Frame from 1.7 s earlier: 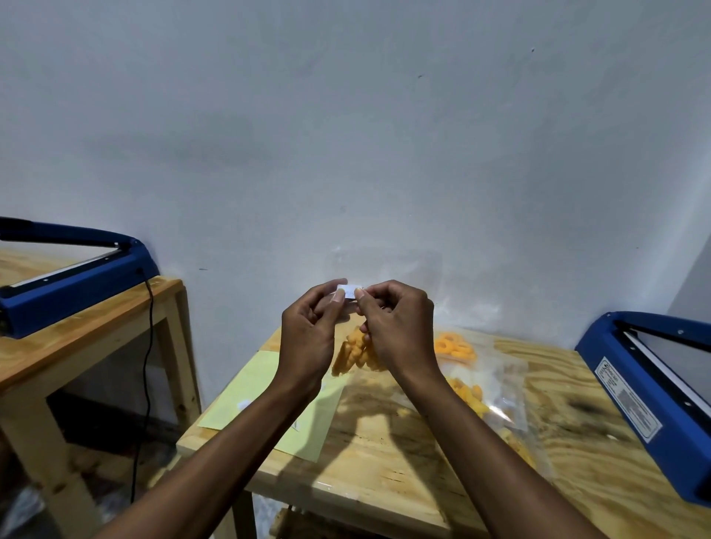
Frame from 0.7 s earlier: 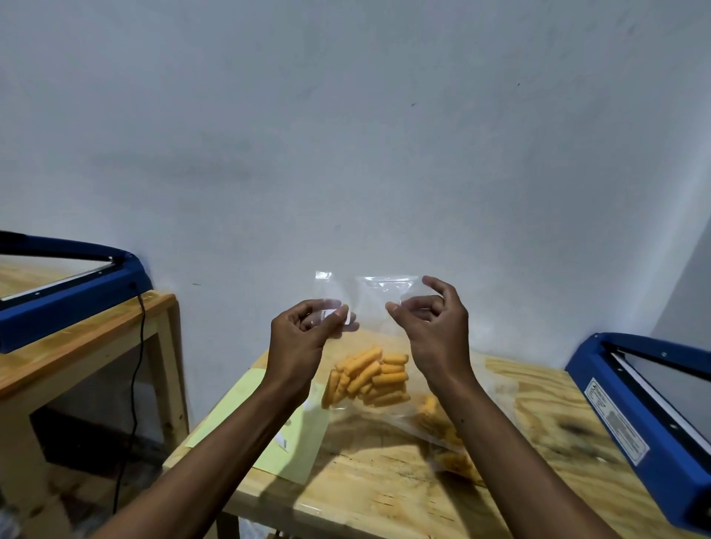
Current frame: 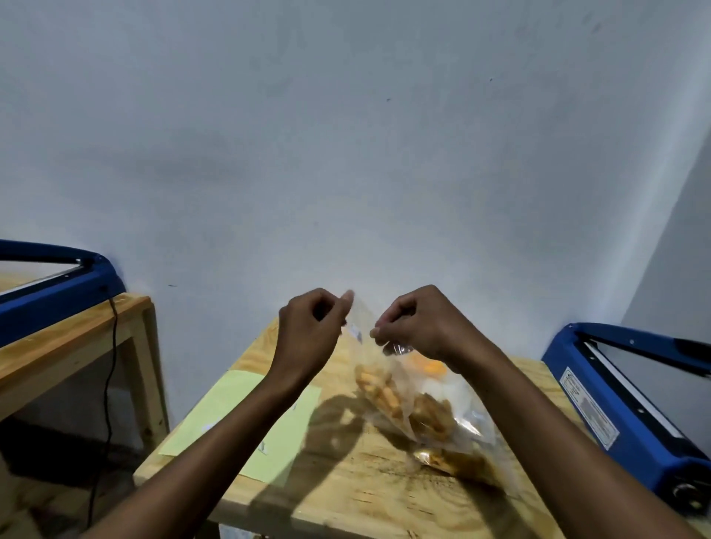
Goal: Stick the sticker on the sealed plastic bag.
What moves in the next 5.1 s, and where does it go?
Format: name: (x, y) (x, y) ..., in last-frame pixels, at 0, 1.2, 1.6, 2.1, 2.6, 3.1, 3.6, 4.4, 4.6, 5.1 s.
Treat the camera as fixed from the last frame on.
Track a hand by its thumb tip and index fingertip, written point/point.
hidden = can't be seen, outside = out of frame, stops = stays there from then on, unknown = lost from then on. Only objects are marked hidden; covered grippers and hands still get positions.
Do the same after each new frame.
clear bag of orange snack sticks: (378, 372) (353, 409) (353, 411) (356, 413) (359, 413) (352, 407) (358, 388) (356, 372) (352, 362) (338, 341)
left hand: (350, 290)/(343, 316) (365, 329)/(355, 350) (369, 327)/(359, 349) (373, 323)/(364, 352) (368, 324)/(369, 350) (359, 321)/(356, 347) (358, 308)/(359, 334) (352, 300)/(358, 323) (347, 297)/(356, 321) (324, 274)/(335, 291)
right hand: (378, 335)/(380, 338) (359, 339)/(365, 355) (368, 337)/(368, 357) (376, 336)/(373, 357) (371, 338)/(378, 357) (361, 329)/(369, 351) (376, 336)/(373, 345) (371, 321)/(368, 339) (367, 324)/(366, 336) (358, 333)/(366, 336)

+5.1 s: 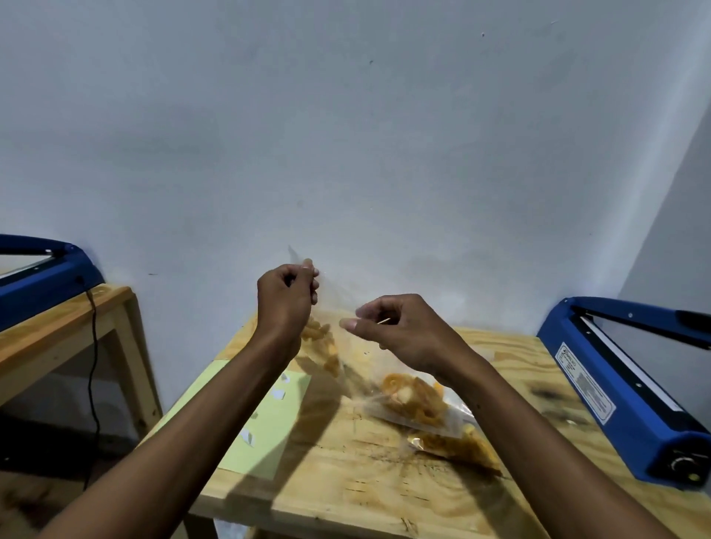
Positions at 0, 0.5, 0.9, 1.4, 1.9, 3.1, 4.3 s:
clear bag of orange snack sticks: (324, 328) (316, 300) (309, 281) (312, 277) stops
clear bag of orange snack rings: (420, 349) (420, 349) (420, 349) (420, 349) (420, 349) (424, 317) (203, 315)
left hand: (307, 257)/(320, 275) (289, 289)/(283, 279) (279, 279)/(279, 274) (285, 284)/(271, 269) (336, 307)/(335, 300) (384, 295)/(387, 288) (177, 300)/(180, 298)
right hand: (344, 319)/(354, 321) (330, 275)/(323, 278) (331, 290)/(326, 291) (332, 281)/(337, 278) (391, 295)/(395, 298) (455, 325)/(458, 335) (285, 400)/(287, 412)

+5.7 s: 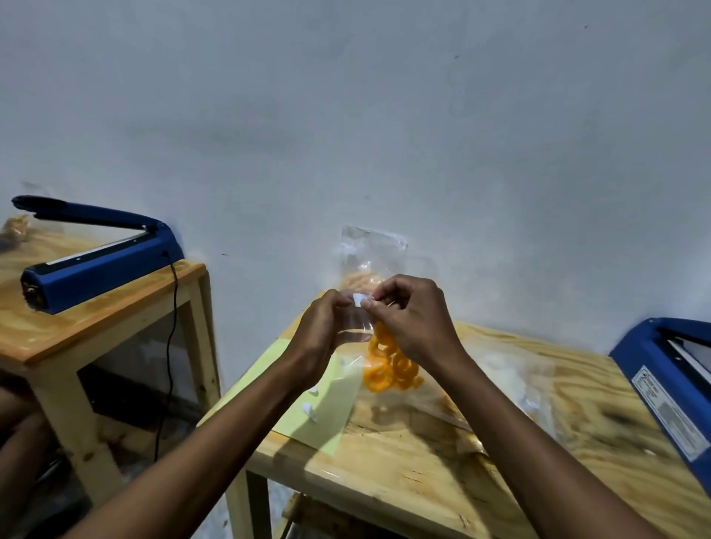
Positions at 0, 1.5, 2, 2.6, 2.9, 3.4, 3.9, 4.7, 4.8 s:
clear bag of orange snack rings: (387, 353) (395, 354) (402, 364) (401, 350) (406, 351) (412, 357) (412, 346) (408, 336) (400, 322)
small white sticker: (361, 299) (382, 315) hidden hidden hidden hidden hidden hidden hidden
left hand: (345, 301)/(375, 306) (376, 295)/(360, 278) (388, 290)/(392, 305) (415, 276)/(408, 298) (418, 276)/(417, 302) (410, 279)/(418, 304) (411, 276)/(415, 303) (398, 270)/(405, 292) (392, 263)/(400, 284)
right hand: (362, 297)/(368, 300) (406, 292)/(409, 291) (400, 297)/(400, 313) (417, 287)/(417, 308) (420, 287)/(424, 314) (424, 287)/(436, 303) (422, 288)/(433, 302) (428, 291)/(415, 291) (430, 303)/(418, 299)

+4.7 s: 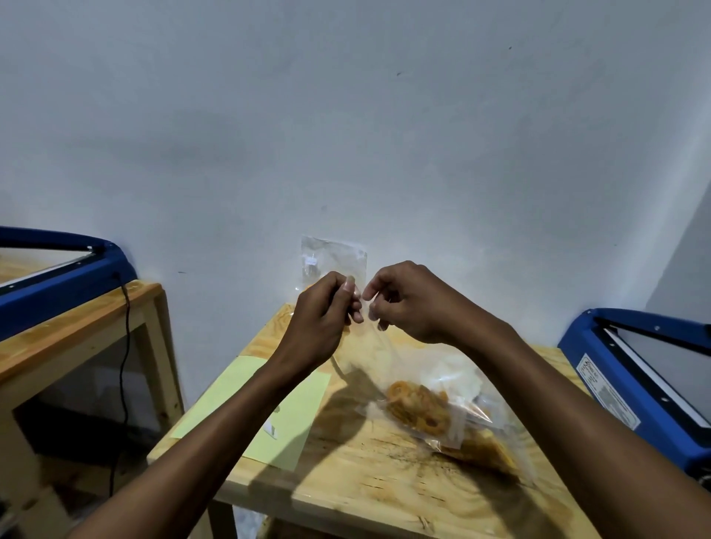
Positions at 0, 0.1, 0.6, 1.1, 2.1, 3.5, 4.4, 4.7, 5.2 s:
clear bag of orange snack rings: (355, 345) (348, 332) (344, 321) (335, 307) (327, 290) (323, 314) stops
clear bag of mixed yellow chips and rings: (421, 403) (421, 403) (421, 403) (421, 403) (421, 403) (419, 399) (246, 313) (248, 322) (248, 331)
small white sticker: hidden hidden hidden hidden (311, 261) (311, 287) hidden hidden hidden
left hand: (348, 280)/(355, 302) (341, 273)/(350, 293) (328, 269)/(342, 288) (324, 250)/(336, 254) (300, 292)/(289, 282) (388, 346)/(388, 351) (193, 281)/(204, 284) (197, 292)/(207, 294) (202, 296)/(211, 299)
right hand: (377, 299)/(366, 299) (380, 310)/(369, 307) (379, 315)/(379, 322) (377, 292)/(371, 307) (350, 272)/(360, 259) (455, 359)/(474, 351) (304, 376)/(310, 383) (314, 371)/(312, 380) (311, 369)/(300, 366)

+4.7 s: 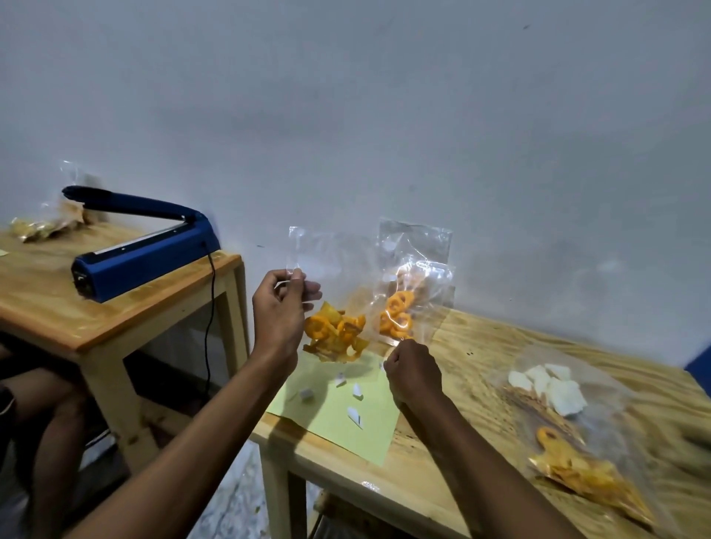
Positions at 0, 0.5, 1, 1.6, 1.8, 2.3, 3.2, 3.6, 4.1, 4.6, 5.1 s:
clear bag of mixed yellow chips and rings: (336, 304) (336, 314) (400, 335) (410, 334) (412, 337) (416, 332) (429, 322) (418, 320) (424, 337) (433, 351) (435, 356)
small white sticker: (383, 365) (380, 367) (388, 288) (399, 286) (407, 288) (411, 288) (429, 284) (419, 280) (432, 268) (438, 294) (435, 296)
left hand: (293, 270)/(301, 273) (297, 274)/(306, 278) (370, 283)/(377, 285) (391, 279)/(402, 284) (400, 281)/(416, 282) (401, 280)/(417, 285) (418, 273)/(429, 270) (412, 274)/(425, 270) (400, 283)/(419, 290) (422, 281)/(443, 289) (447, 292)/(454, 298)
right hand: (395, 362)/(393, 371) (394, 359)/(383, 355) (393, 282)/(403, 270) (413, 278)/(429, 277) (411, 279)/(427, 282) (425, 278)/(438, 278) (445, 283)/(451, 273) (428, 278)/(420, 289) (440, 259)/(438, 272) (444, 296)/(439, 294) (452, 312)/(448, 288)

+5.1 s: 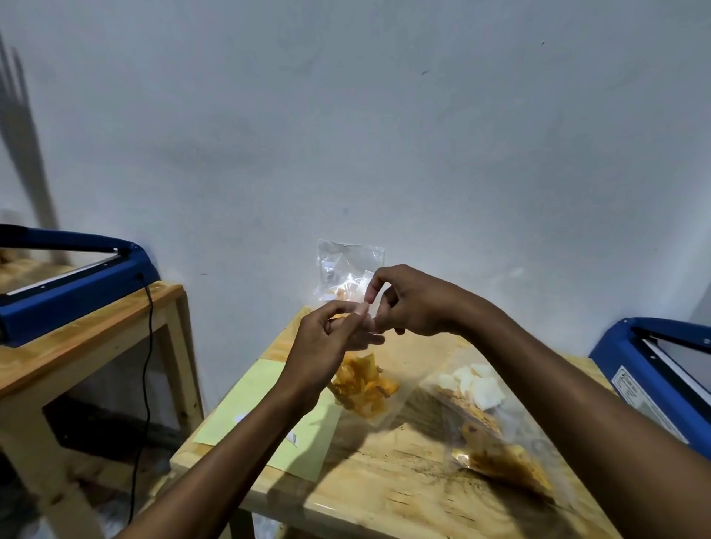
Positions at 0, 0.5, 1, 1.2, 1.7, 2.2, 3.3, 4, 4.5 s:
clear bag of mixed yellow chips and rings: (367, 367) (363, 349) (358, 337) (362, 341) (397, 361) (394, 380) (402, 379) (411, 382) (402, 370)
small white sticker: (354, 310) (352, 312) (326, 302) (330, 310) hidden hidden hidden hidden hidden
left hand: (362, 305)/(371, 310) (347, 302)/(345, 305) (346, 301)/(338, 300) (350, 306)/(343, 302) (384, 284)/(381, 318) (398, 307)/(390, 328) (398, 304)/(403, 331) (392, 321)/(402, 349) (383, 320)/(397, 339)
right hand: (369, 324)/(366, 301) (368, 325)/(392, 290) (391, 297)/(405, 272) (394, 290)/(399, 287) (384, 305)/(386, 311) (394, 311)/(405, 334) (407, 311)/(410, 326) (385, 301)/(389, 319) (383, 308)/(385, 322)

